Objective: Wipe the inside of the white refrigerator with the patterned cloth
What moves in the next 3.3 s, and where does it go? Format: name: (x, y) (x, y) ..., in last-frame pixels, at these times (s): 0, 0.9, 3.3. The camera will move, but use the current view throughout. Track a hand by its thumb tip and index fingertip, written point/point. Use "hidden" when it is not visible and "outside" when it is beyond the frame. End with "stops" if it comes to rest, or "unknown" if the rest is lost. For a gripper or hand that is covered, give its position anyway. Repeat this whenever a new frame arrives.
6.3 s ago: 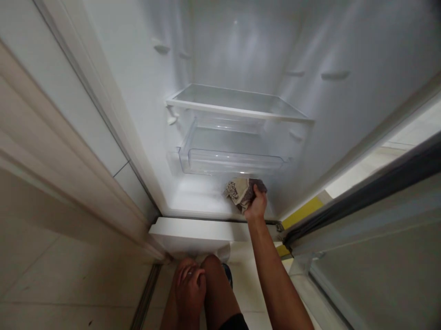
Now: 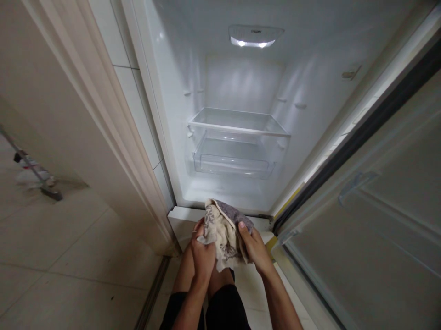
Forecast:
patterned cloth: (225, 232) (221, 217) (202, 113)
left hand: (215, 227)/(213, 219) (218, 213)/(213, 206) (191, 119)/(197, 115)
right hand: (239, 221)/(230, 220) (264, 230)/(233, 221) unknown

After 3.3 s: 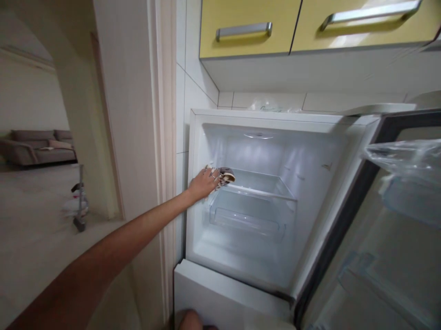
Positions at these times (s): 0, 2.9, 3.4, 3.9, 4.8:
patterned cloth: (223, 177) (268, 283) outside outside hidden
white refrigerator door: (389, 238) (389, 238) (389, 238) (389, 238) outside
left hand: (214, 181)/(219, 178) (261, 275)/(262, 262) outside outside unknown

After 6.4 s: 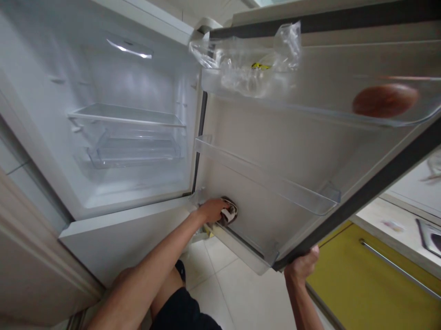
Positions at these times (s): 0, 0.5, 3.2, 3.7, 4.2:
patterned cloth: (227, 212) (250, 217) hidden (222, 127) (261, 138)
white refrigerator door: (289, 147) (293, 146) hidden hidden (293, 168)
left hand: (217, 215)/(231, 214) (239, 212)/(246, 209) unknown

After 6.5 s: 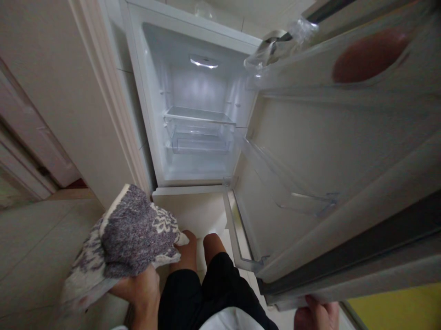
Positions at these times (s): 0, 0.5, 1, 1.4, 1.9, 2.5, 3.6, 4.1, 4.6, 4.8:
patterned cloth: (127, 240) (84, 277) outside outside (117, 245) (206, 196) (286, 159) (278, 166) (273, 171) (271, 170)
white refrigerator door: hidden (304, 165) (222, 110) (206, 105) (200, 94) (206, 99) stops

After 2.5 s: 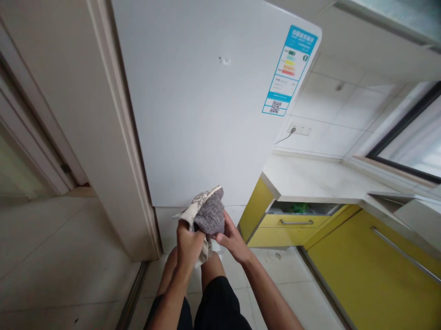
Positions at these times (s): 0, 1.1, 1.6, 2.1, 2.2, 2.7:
patterned cloth: (206, 216) (303, 177) (293, 183) (285, 187) (284, 186) (287, 182)
left hand: (205, 221)/(199, 206) (243, 211)/(229, 195) (195, 185)/(180, 181) unknown
right hand: (218, 235)/(214, 206) (311, 170)/(304, 171) unknown

